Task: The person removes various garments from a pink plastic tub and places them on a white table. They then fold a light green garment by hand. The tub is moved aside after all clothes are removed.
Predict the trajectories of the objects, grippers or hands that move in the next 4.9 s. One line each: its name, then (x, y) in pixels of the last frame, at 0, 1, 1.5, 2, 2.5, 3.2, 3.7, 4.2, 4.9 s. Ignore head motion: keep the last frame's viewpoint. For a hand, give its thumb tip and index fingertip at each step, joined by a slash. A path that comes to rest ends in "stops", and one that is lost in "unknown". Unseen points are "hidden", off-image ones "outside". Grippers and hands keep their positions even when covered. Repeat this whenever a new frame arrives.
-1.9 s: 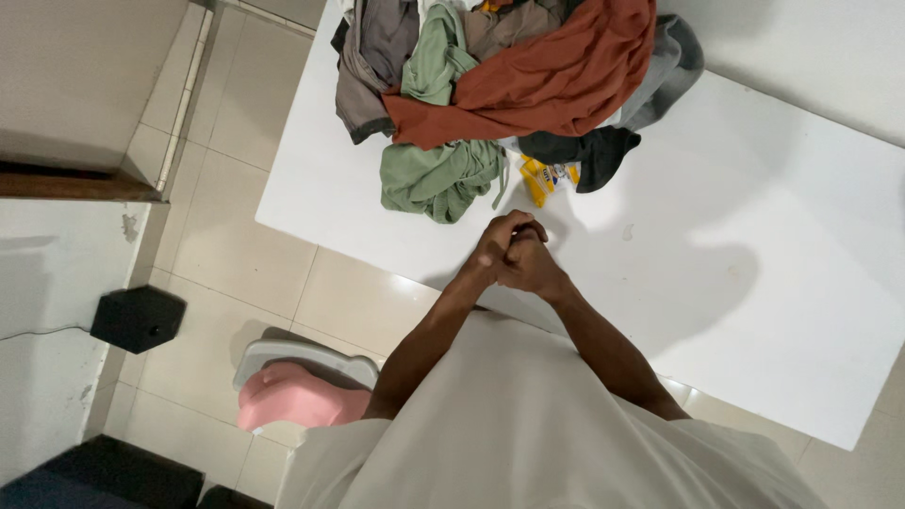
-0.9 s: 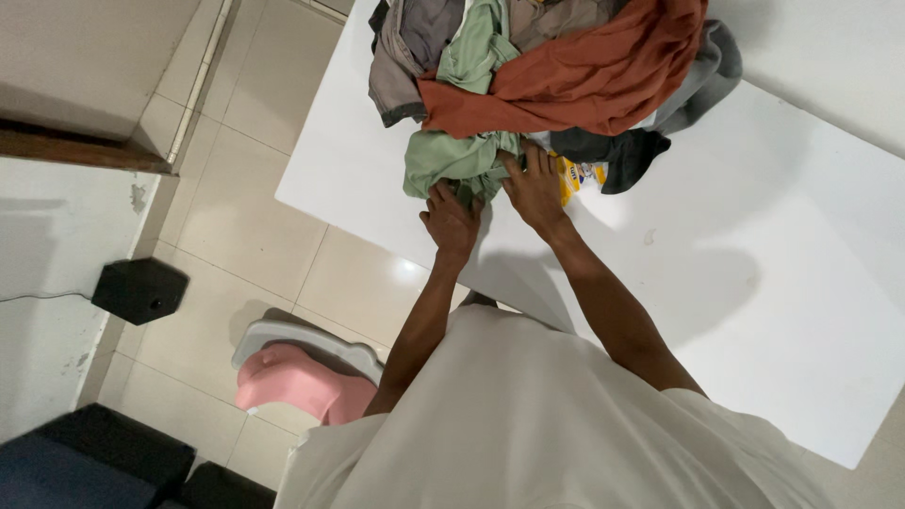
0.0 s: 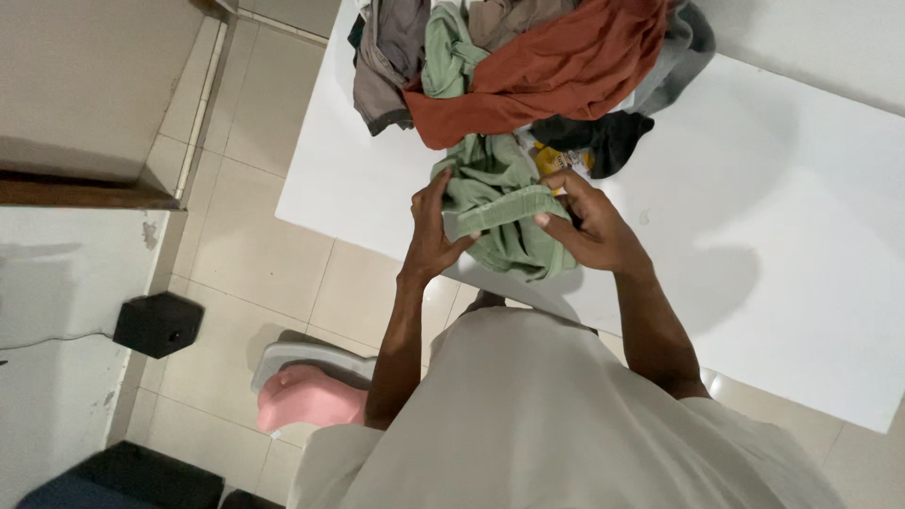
light green garment: (503, 209) (629, 260) (737, 308) (626, 252) (618, 252) (645, 252) (629, 251) (616, 250) (604, 231)
left hand: (482, 234)/(444, 171) (457, 130)/(456, 102) (467, 138)/(443, 114) (527, 193)/(527, 164) (515, 169)/(511, 144) (635, 257)/(628, 214) (589, 225)/(588, 220) (568, 224)/(568, 217) (555, 186)/(553, 197)
right hand: (538, 217)/(536, 200) (779, 333)/(774, 306) (897, 371)/(880, 342) (662, 264)/(675, 247) (626, 270)/(637, 248) (686, 245)/(688, 235) (678, 269)/(670, 247) (726, 240)/(713, 223) (677, 244)/(689, 222)

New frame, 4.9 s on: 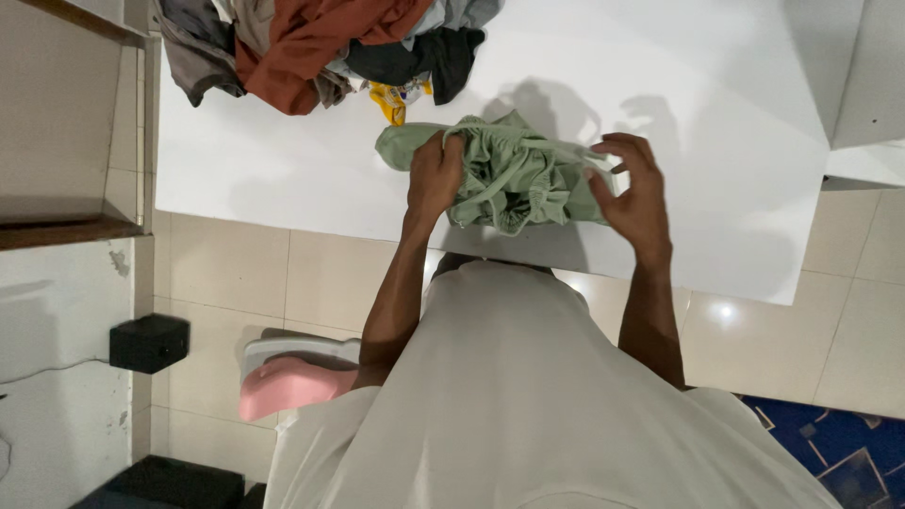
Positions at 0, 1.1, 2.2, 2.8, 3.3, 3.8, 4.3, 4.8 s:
light green garment: (506, 173) (527, 179) (536, 176) (546, 188) (556, 178) (558, 177) (555, 181) (550, 187)
left hand: (455, 136)/(462, 149) (480, 156)/(476, 160) (472, 156)/(493, 156) (484, 159)/(501, 160) (513, 162)/(519, 168) (545, 149)/(526, 182) (530, 189)/(530, 132) (521, 191)/(517, 178)
right hand: (589, 173)/(597, 148) (652, 152)/(689, 145) (587, 202)/(590, 184) (631, 185)/(608, 182) (622, 175)/(616, 188) (571, 184)/(571, 172) (600, 163)/(594, 175) (605, 154)/(600, 171)

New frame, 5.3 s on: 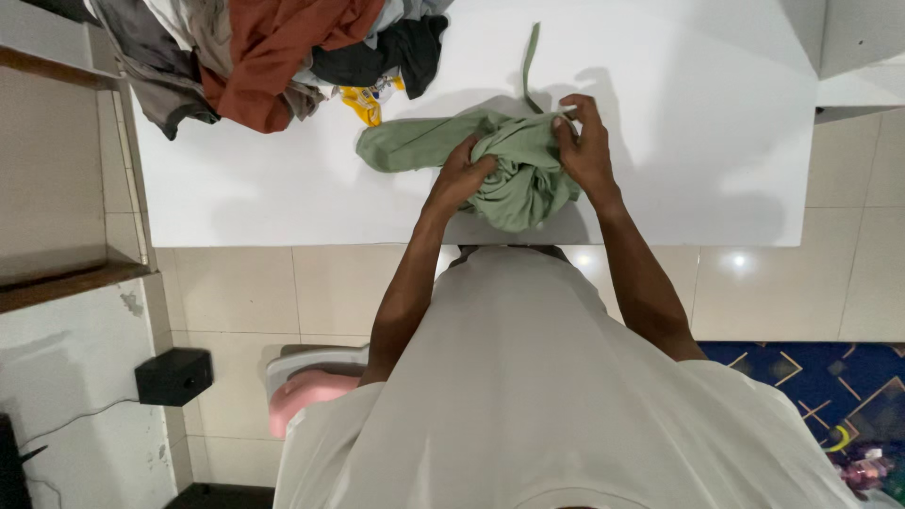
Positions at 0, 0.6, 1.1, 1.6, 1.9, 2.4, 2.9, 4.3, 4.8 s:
light green garment: (515, 168) (500, 171) (496, 168) (517, 166) (527, 155) (540, 148) (542, 143) (513, 133) (552, 141)
left hand: (494, 160)/(493, 142) (495, 145)/(493, 129) (483, 183)/(466, 133) (408, 112)/(406, 102) (494, 147)/(477, 144) (510, 181)/(504, 171) (447, 139)/(446, 128) (530, 156)/(480, 129) (526, 152)/(499, 117)
right hand: (558, 119)/(561, 110) (512, 164)/(508, 152) (536, 166)/(540, 169) (588, 142)/(572, 148) (607, 123)/(595, 142) (628, 117)/(615, 129) (663, 111)/(644, 113) (569, 116)/(565, 118) (620, 88)/(588, 92)

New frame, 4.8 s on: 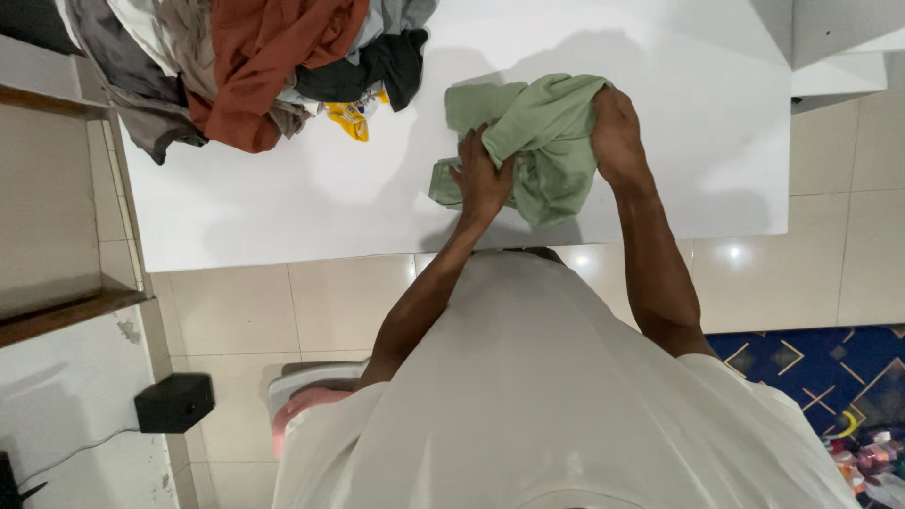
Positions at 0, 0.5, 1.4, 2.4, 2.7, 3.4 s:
light green garment: (537, 144) (537, 144) (521, 160) (524, 170) (531, 174) (517, 168)
left hand: (514, 157)/(484, 124) (463, 123)/(477, 128) (503, 141)/(511, 146) (501, 167)/(513, 172) (515, 180)/(525, 172) (449, 153)/(443, 150)
right hand: (600, 89)/(569, 94) (621, 106)/(634, 118) (560, 172)/(559, 165) (565, 172)/(566, 171) (567, 190)/(571, 186) (603, 170)/(608, 168)

